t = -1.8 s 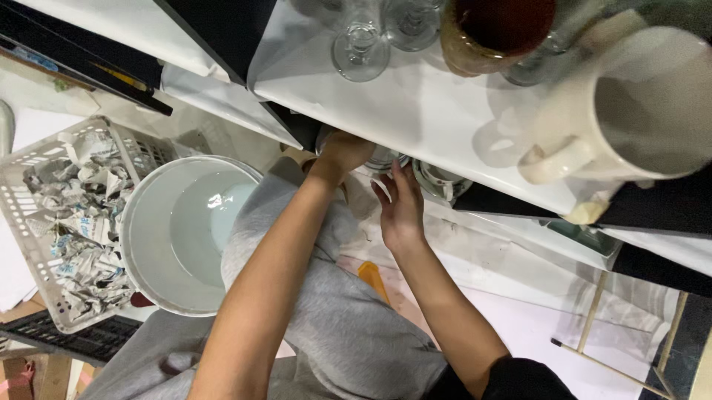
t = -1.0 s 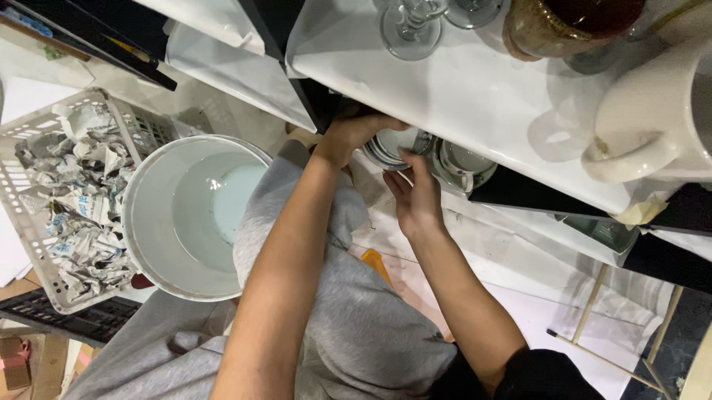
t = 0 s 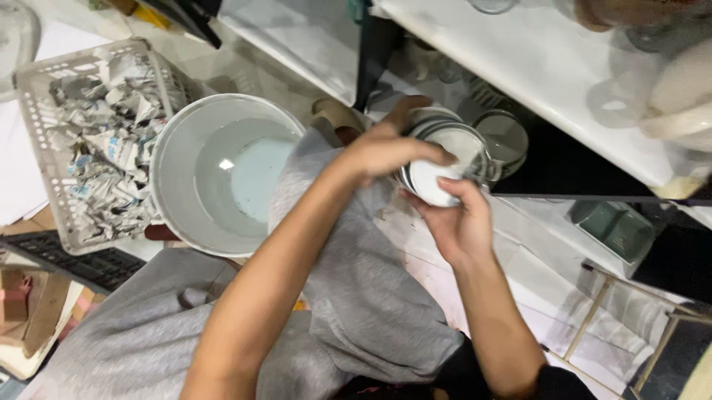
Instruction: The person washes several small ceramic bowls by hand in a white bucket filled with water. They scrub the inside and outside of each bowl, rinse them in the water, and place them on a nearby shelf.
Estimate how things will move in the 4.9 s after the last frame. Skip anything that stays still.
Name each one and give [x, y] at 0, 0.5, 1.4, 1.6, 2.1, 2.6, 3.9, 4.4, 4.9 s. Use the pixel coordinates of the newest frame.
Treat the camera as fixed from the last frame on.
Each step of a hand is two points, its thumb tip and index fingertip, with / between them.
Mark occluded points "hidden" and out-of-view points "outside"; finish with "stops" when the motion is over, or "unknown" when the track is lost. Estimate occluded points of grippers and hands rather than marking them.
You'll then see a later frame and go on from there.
stack of small ceramic bowls: [441, 156] [229, 160] [229, 181] [239, 180] [255, 178] [265, 176] [289, 169] [306, 172] [320, 183]
small white painted ceramic bowl: [447, 164] [271, 169] [240, 172] [248, 174] [264, 177] [272, 176] [296, 171] [311, 174] [326, 186]
left hand: [447, 160]/[425, 101] [220, 185]/[172, 91] [227, 173]/[230, 176] [234, 173]/[237, 174] [248, 174]/[257, 175] [237, 158]/[260, 177] [264, 157]/[278, 169] [295, 162]/[307, 172] [311, 174]/[311, 165]
right hand: [447, 180]/[431, 155] [292, 182]/[265, 147] [209, 143]/[226, 163] [220, 145]/[239, 165] [238, 150]/[263, 154] [238, 152]/[272, 155] [280, 150]/[307, 149] [288, 150]/[304, 157] [317, 164]/[317, 178]

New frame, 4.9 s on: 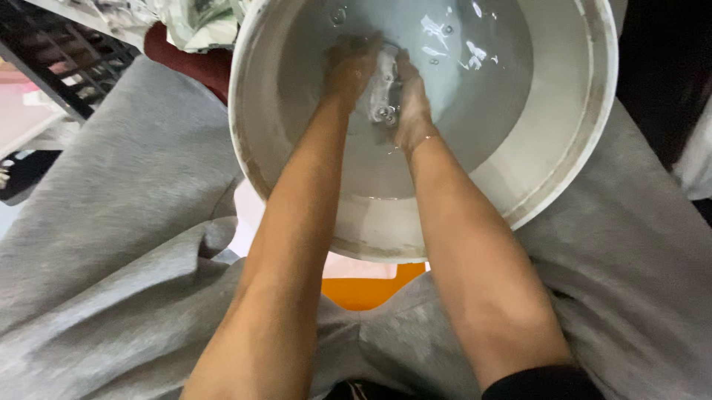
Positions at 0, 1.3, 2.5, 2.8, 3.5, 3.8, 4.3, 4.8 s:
small white painted ceramic bowl: [384, 89] [380, 97] [374, 86] [373, 114] [422, 241] [400, 247] [417, 258] [394, 273]
left hand: [375, 49]/[379, 25] [372, 40]/[348, 35] [314, 205]/[316, 168] [347, 187]/[320, 121] [388, 228]/[398, 196] [404, 228]/[405, 178] [373, 292]/[417, 211] [367, 251]/[385, 203]
right hand: [405, 54]/[379, 65] [378, 48]/[428, 51] [375, 90]/[383, 51] [378, 76]/[373, 69] [445, 249]/[445, 211] [440, 248]/[416, 206] [445, 249]/[432, 206] [431, 306]/[411, 202]

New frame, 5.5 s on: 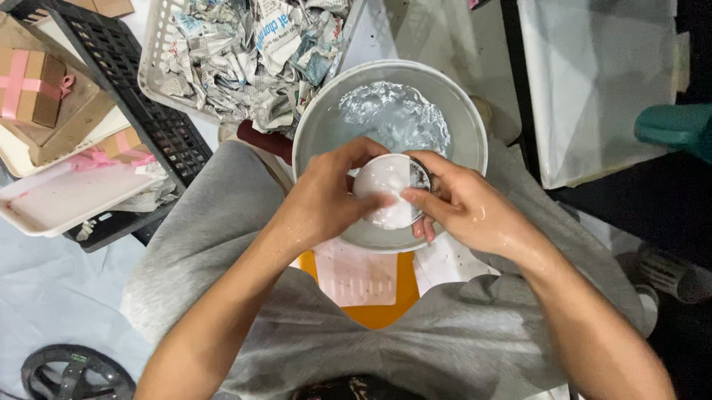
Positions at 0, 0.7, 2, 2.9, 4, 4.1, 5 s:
small white painted ceramic bowl: [392, 191] [384, 176] [420, 147] [408, 148] [405, 176] [413, 184] [399, 179]
left hand: [388, 198]/[388, 165] [374, 145]/[378, 142] [403, 146]/[413, 124] [391, 123]/[408, 126] [386, 120]/[374, 174] [395, 128]/[381, 176] [386, 117]/[375, 166]
right hand: [401, 197]/[388, 163] [397, 209]/[383, 156] [443, 146]/[436, 120] [404, 174]/[411, 157] [414, 166]/[418, 181] [413, 162]/[428, 187] [415, 172]/[408, 167]

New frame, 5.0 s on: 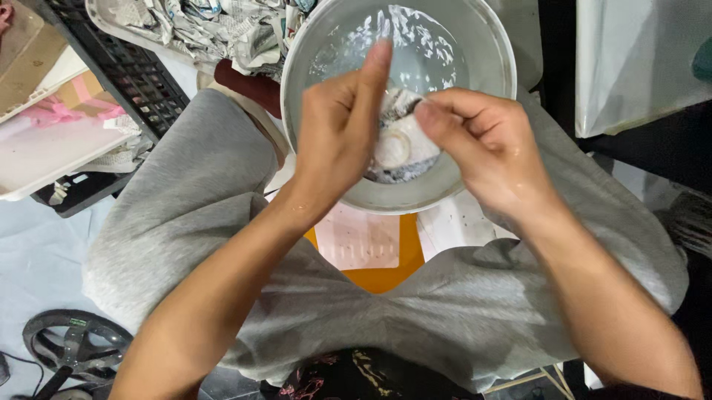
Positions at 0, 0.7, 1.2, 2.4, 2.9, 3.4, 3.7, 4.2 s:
small white painted ceramic bowl: [400, 136] [415, 70] [406, 73] [380, 70] [373, 77] [350, 103] [358, 108] [360, 122]
left hand: [383, 57]/[371, 121] [390, 51]/[402, 61] [382, 42]/[410, 41] [366, 28]/[401, 35] [348, 28]/[354, 46] [335, 86]/[338, 72] [336, 101]/[341, 85] [337, 109]/[343, 100]
right hand: [419, 127]/[410, 121] [452, 77]/[444, 80] [460, 61]/[431, 60] [369, 140]/[371, 78] [390, 115]/[376, 102] [372, 141]/[374, 104] [368, 133]/[375, 87] [373, 134]/[370, 120]

